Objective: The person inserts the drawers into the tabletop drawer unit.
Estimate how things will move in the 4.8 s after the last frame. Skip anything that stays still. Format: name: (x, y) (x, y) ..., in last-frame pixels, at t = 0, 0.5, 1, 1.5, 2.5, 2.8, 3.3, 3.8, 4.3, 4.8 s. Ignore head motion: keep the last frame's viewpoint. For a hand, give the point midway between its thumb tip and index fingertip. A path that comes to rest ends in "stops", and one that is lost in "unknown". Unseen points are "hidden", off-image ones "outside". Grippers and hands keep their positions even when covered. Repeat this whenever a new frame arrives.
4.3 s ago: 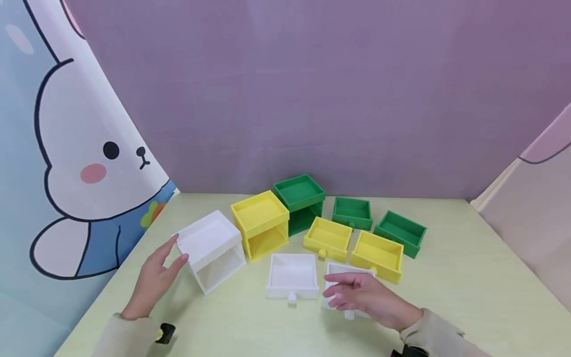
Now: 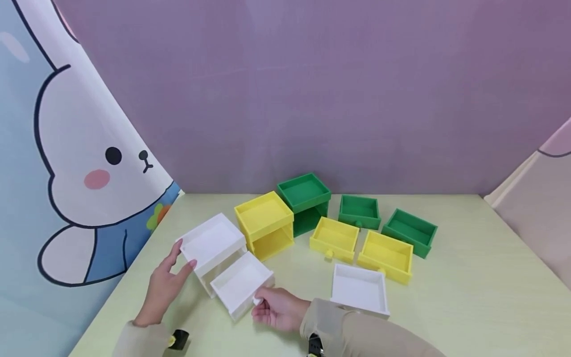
white plastic drawer: (242, 285) (239, 286) (237, 288) (236, 285) (233, 281) (231, 277) (228, 275) stops
right hand: (252, 301) (248, 303) (246, 306) (242, 302) (240, 293) (236, 291) (232, 286) (229, 282) stops

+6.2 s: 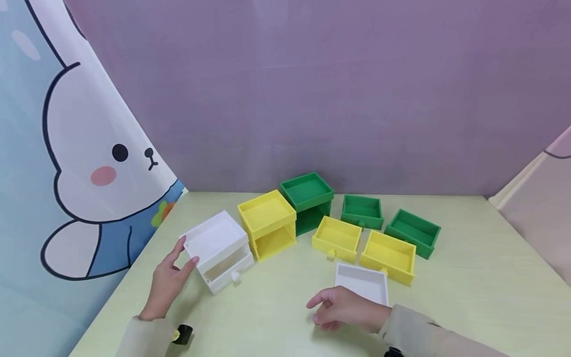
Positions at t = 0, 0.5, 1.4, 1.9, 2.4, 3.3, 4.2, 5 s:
white plastic drawer: (361, 285) (361, 285) (360, 289) (363, 289) (355, 292) (325, 287) (301, 281) (269, 275)
right hand: (308, 315) (336, 323) (359, 327) (369, 314) (368, 313) (339, 310) (311, 302) (283, 294)

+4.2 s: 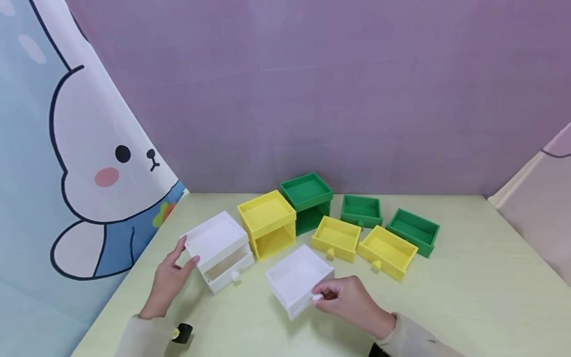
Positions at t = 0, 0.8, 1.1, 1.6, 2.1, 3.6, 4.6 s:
white plastic drawer: (300, 280) (268, 273) (256, 277) (245, 279) (241, 277) (238, 276) (234, 275)
right hand: (310, 301) (283, 292) (269, 297) (257, 299) (253, 297) (246, 297) (242, 296)

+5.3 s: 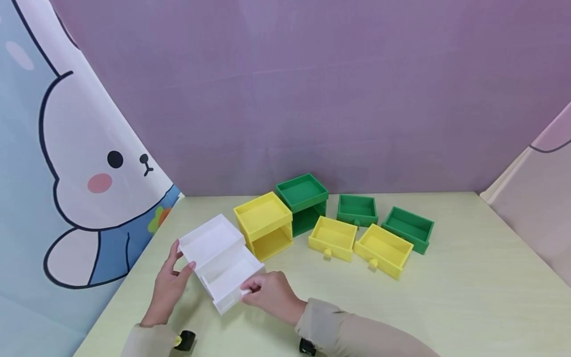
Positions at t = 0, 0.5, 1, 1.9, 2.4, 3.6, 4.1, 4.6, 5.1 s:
white plastic drawer: (230, 278) (229, 277) (230, 275) (229, 275) (229, 274) (226, 271) (225, 268) stops
right hand: (237, 298) (236, 298) (238, 295) (238, 291) (237, 289) (231, 282) (227, 278) (225, 274) (221, 270)

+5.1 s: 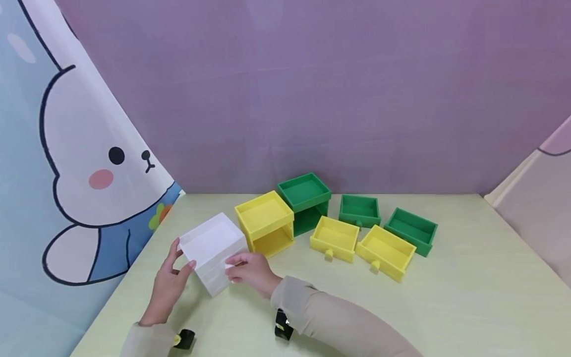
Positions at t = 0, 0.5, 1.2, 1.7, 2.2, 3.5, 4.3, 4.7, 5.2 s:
yellow plastic drawer: (335, 238) (335, 238) (335, 238) (335, 238) (334, 237) (327, 246) (293, 256) (286, 257) (285, 258)
left hand: (182, 249) (184, 240) (241, 212) (243, 218) stops
right hand: (221, 269) (257, 260) (319, 250) (327, 253) (326, 257) (333, 261) (302, 269) (295, 270) (291, 270)

